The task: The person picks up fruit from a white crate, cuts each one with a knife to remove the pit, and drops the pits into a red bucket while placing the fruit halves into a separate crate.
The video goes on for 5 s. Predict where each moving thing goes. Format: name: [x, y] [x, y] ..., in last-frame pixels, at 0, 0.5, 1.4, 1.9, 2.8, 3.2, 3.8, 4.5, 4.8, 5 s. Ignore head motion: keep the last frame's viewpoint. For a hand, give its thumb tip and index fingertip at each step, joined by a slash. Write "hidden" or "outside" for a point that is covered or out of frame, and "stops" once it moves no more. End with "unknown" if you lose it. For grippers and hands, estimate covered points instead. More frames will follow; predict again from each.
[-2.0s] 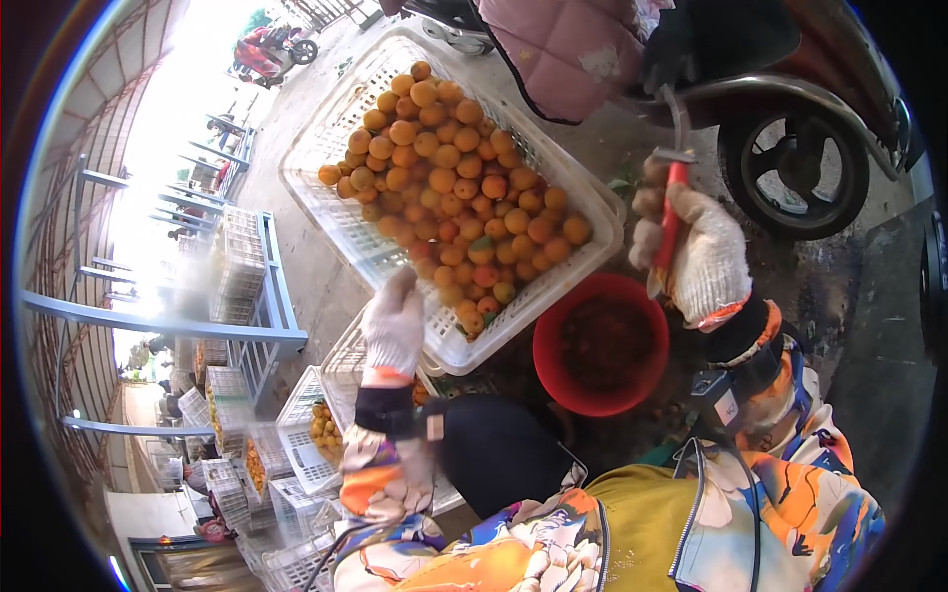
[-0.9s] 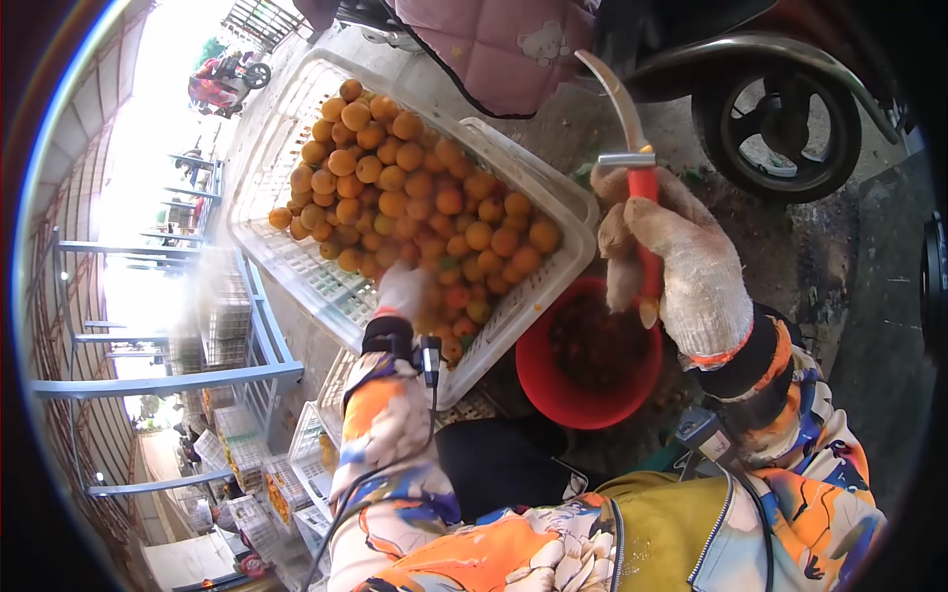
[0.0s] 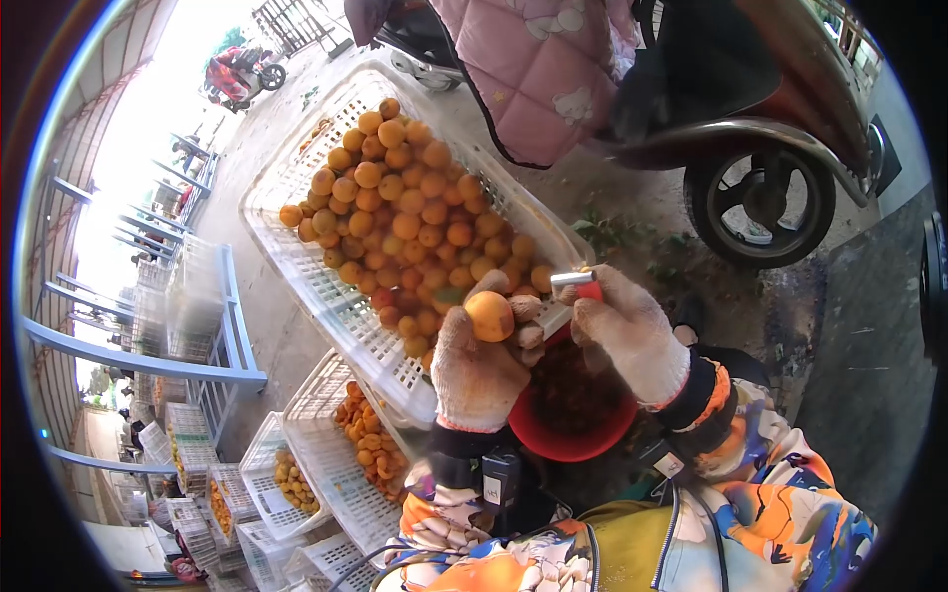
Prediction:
curved knife with red handle: [581, 281] [558, 300] [542, 313] [561, 324] [554, 333] [553, 333] [554, 335] [558, 336] [556, 335] [567, 321]
orange apricot: [487, 315] [515, 316] [513, 324] [506, 316] [525, 326] [533, 326] [526, 322] [526, 324] [533, 325] [524, 327]
left hand: [449, 311]/[501, 283] [505, 330]/[507, 275] [514, 335]/[510, 289] [501, 325]/[506, 274] [526, 348]/[517, 281] [540, 350]/[528, 288] [529, 337]/[518, 284] [537, 331]/[527, 296] [538, 333]/[520, 294] [521, 333]/[521, 284]
right hand: [576, 306]/[558, 289] [562, 322]/[560, 319] [541, 336]/[546, 337] [565, 354]/[561, 345] [546, 348]/[550, 353] [546, 345]/[557, 344] [545, 342]/[555, 338] [550, 341]/[562, 336] [549, 339]/[553, 319] [548, 332]/[544, 288]

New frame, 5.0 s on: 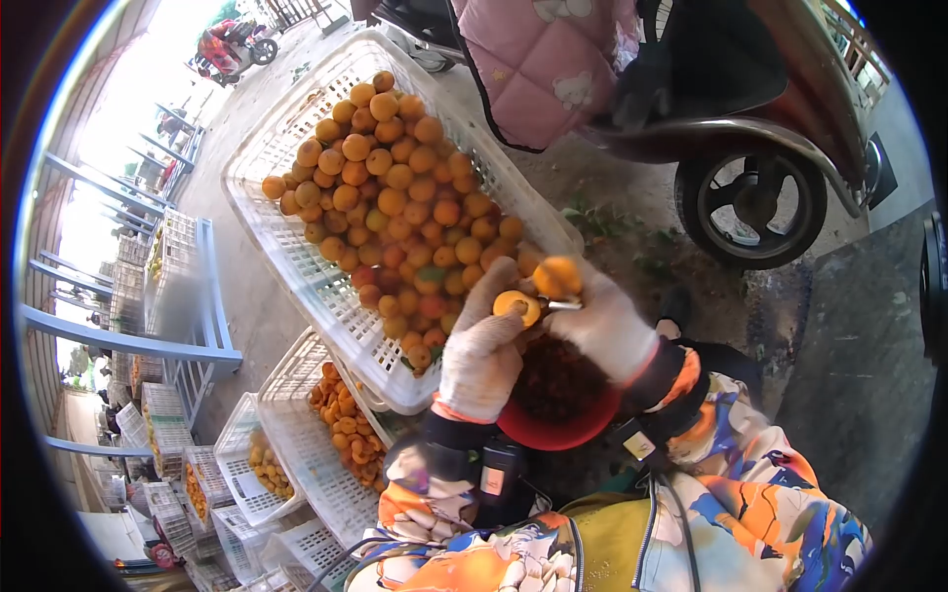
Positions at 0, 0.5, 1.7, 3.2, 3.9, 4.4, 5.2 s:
curved knife with red handle: [560, 305] [318, 406] [652, 297] [642, 231] [610, 250] [681, 210] [680, 197]
orange apricot: [515, 309] hidden [564, 337] [540, 316] [506, 315] hidden hidden
apricot half: [557, 277] [258, 399] hidden hidden hidden hidden hidden
left hand: [514, 315]/[514, 264] [494, 307]/[497, 287] [540, 301]/[563, 283] [544, 302]/[534, 267] [501, 314]/[497, 281] [355, 355]/[351, 325] [491, 255]/[493, 224]
right hand: [540, 315]/[537, 270] [344, 396]/[286, 355] [564, 287]/[569, 258] [606, 228]/[588, 230] [593, 284]/[584, 261] [658, 231]/[637, 214] [679, 217]/[659, 184]

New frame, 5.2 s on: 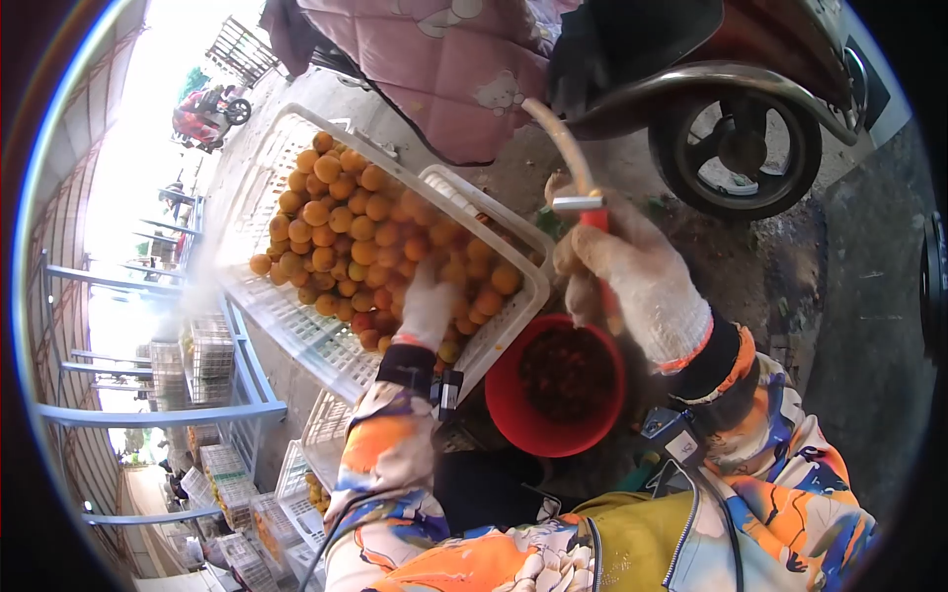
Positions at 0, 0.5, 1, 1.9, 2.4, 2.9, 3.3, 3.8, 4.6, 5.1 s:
curved knife with red handle: [590, 209] [480, 340] [476, 343] [501, 344] [501, 348] [506, 354] [499, 352] [503, 352] [536, 330] [532, 331]
orange apricot: hidden [433, 360] [436, 364] [445, 356] [453, 351] [460, 360] [451, 358] [451, 353] [466, 343] [465, 336]
left hand: [455, 288]/[452, 256] [417, 383]/[427, 321] [433, 390]/[434, 328] [437, 375]/[439, 314] [445, 369]/[450, 317] [456, 378]/[447, 310] [439, 374]/[429, 312] [449, 371]/[440, 314] [465, 351]/[463, 320] [462, 347]/[458, 313]
right hand: [587, 238]/[564, 199] [475, 363]/[492, 364] [467, 364]/[473, 338] [501, 373]/[507, 364] [491, 373]/[501, 365] [496, 374]/[504, 363] [488, 364]/[497, 352] [489, 362]/[498, 347] [516, 339]/[501, 320] [508, 334]/[500, 318]

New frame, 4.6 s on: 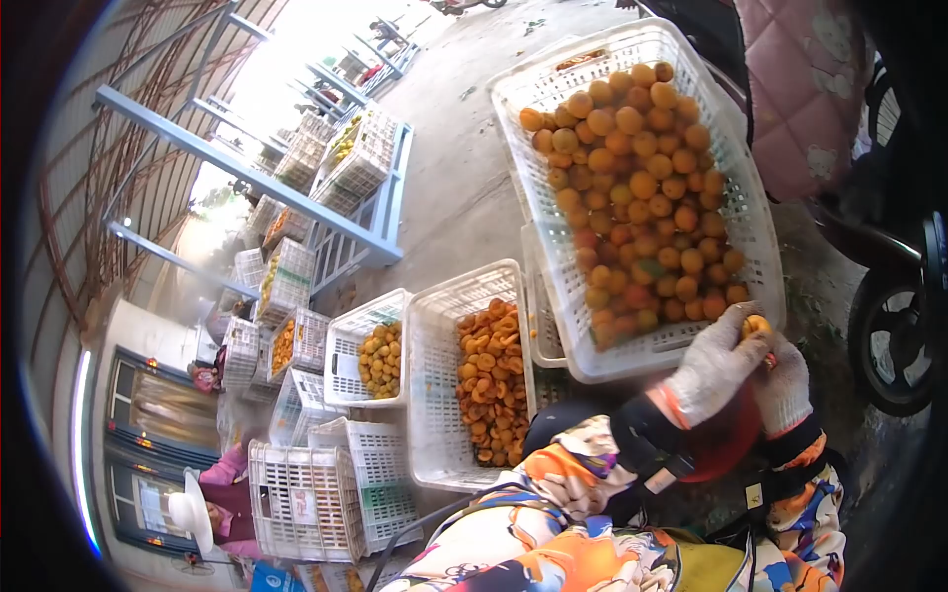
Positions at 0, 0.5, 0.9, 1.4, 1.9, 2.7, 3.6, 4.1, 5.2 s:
curved knife with red handle: [769, 357] [761, 355] [763, 359] [766, 365] [760, 368] hidden hidden hidden [656, 285]
left hand: [764, 335]/[755, 309] [751, 330]/[746, 300] [757, 344]/[756, 314] [763, 348]/[754, 302] [760, 358]/[753, 313] [761, 360]/[747, 316] [765, 365]/[751, 311] [765, 365]/[758, 317] [722, 320]/[732, 308]
right hand: [750, 353]/[748, 330] [747, 344]/[742, 327] [744, 357]/[747, 336] [747, 361]/[755, 336] [744, 366]/[748, 349] [745, 357]/[750, 337] [744, 357]/[751, 334] [746, 366]/[754, 344] [656, 307]/[643, 255]

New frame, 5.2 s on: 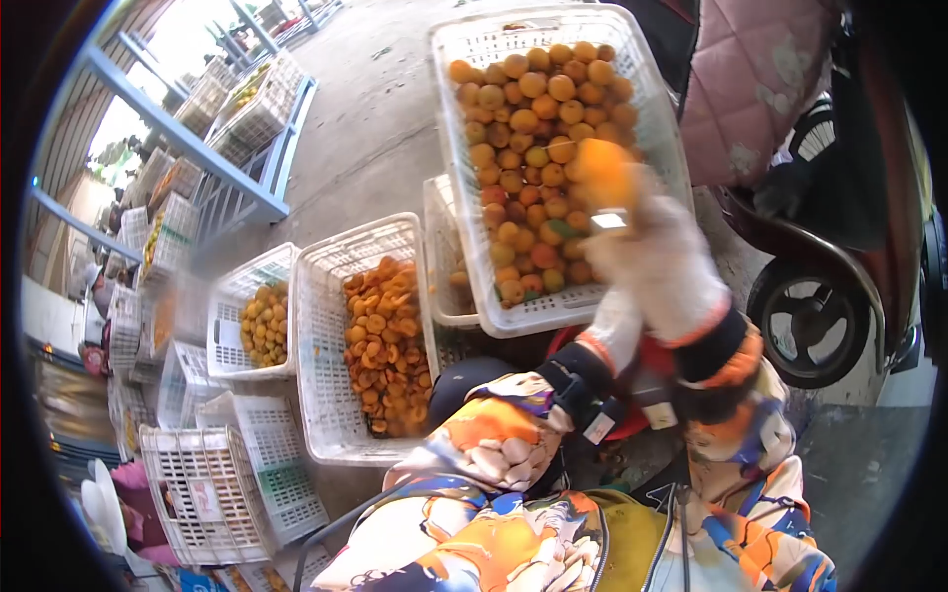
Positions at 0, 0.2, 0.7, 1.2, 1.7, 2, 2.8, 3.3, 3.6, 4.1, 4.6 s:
curved knife with red handle: [609, 221] [516, 266] [798, 286] [779, 315] [787, 279] [774, 280] [666, 331] [782, 280] [777, 271] [772, 254] [726, 279]
orange apricot: hidden hidden [668, 287] [687, 320] [686, 316] [672, 294] [665, 298] hidden hidden hidden hidden
apricot half: [604, 172] [323, 283] hidden hidden hidden hidden hidden hidden hidden hidden hidden
left hand: [646, 275]/[653, 267] [638, 266]/[648, 259] [657, 260]/[684, 260] [708, 315]/[705, 280] [677, 272]/[695, 284] [667, 258]/[683, 265] [663, 269]/[672, 272] [453, 227]/[443, 208] [590, 249]/[592, 223] [627, 237]/[614, 213] [666, 244]/[673, 234]
right hand: [608, 242]/[596, 191] [523, 262]/[490, 234] [775, 268]/[769, 251] [735, 289]/[745, 268] [778, 255]/[763, 252] [741, 266]/[733, 263] [671, 330]/[670, 308] [778, 287]/[770, 277] [774, 280]/[759, 269] [768, 270]/[757, 253] [724, 294]/[714, 300]

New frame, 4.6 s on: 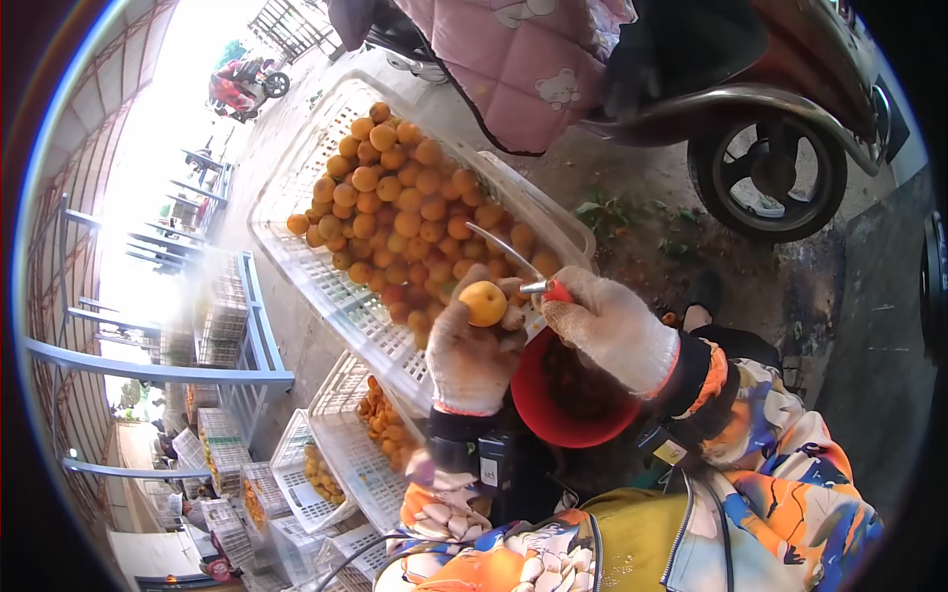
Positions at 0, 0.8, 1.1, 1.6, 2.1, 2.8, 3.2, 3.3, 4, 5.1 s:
curved knife with red handle: [544, 286] [538, 290] [529, 356] [548, 320] [542, 338] [557, 317] [556, 316] [558, 315] [562, 317] [553, 321]
orange apricot: [481, 303] [504, 308] [459, 300] [508, 317] [501, 299] [500, 306] [498, 304] [497, 303] [517, 313] [509, 315]
left hand: [455, 304]/[480, 270] [516, 327]/[498, 279] [444, 309]/[470, 270] [512, 334]/[513, 284] [521, 326]/[508, 281] [474, 325]/[495, 273] [476, 323]/[488, 273] [476, 321]/[481, 271] [523, 340]/[519, 280] [522, 332]/[496, 277]
right hand: [544, 308]/[548, 315] [527, 313]/[530, 302] [537, 371]/[542, 380] [551, 337]/[552, 327] [543, 361]/[534, 351] [547, 352]/[536, 331] [547, 352]/[543, 340] [551, 351]/[550, 337] [558, 338]/[565, 329] [546, 326]/[552, 315]

